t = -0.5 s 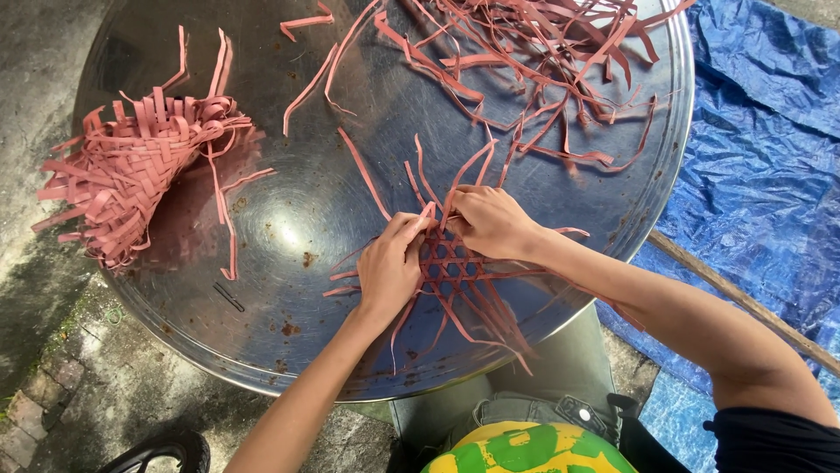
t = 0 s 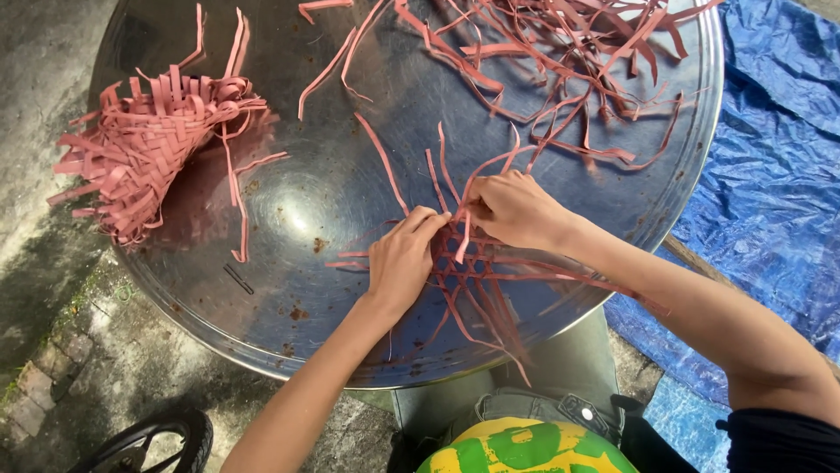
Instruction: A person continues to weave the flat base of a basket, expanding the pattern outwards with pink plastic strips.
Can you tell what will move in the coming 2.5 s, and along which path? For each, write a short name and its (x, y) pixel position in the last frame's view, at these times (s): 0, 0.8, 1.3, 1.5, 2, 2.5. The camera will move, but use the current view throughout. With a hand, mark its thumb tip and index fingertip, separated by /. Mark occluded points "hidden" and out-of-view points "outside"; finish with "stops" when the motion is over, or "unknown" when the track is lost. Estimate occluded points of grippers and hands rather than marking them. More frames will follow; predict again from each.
left hand: (428, 231)/(450, 222) (434, 226)/(440, 228) (435, 229)/(443, 237) (436, 226)/(446, 225) (447, 237)/(445, 229) (443, 226)/(445, 224)
right hand: (476, 213)/(481, 218) (475, 212)/(488, 222) (475, 220)/(478, 225) (472, 222)/(470, 206) (458, 214)/(470, 223) (455, 220)/(447, 209)

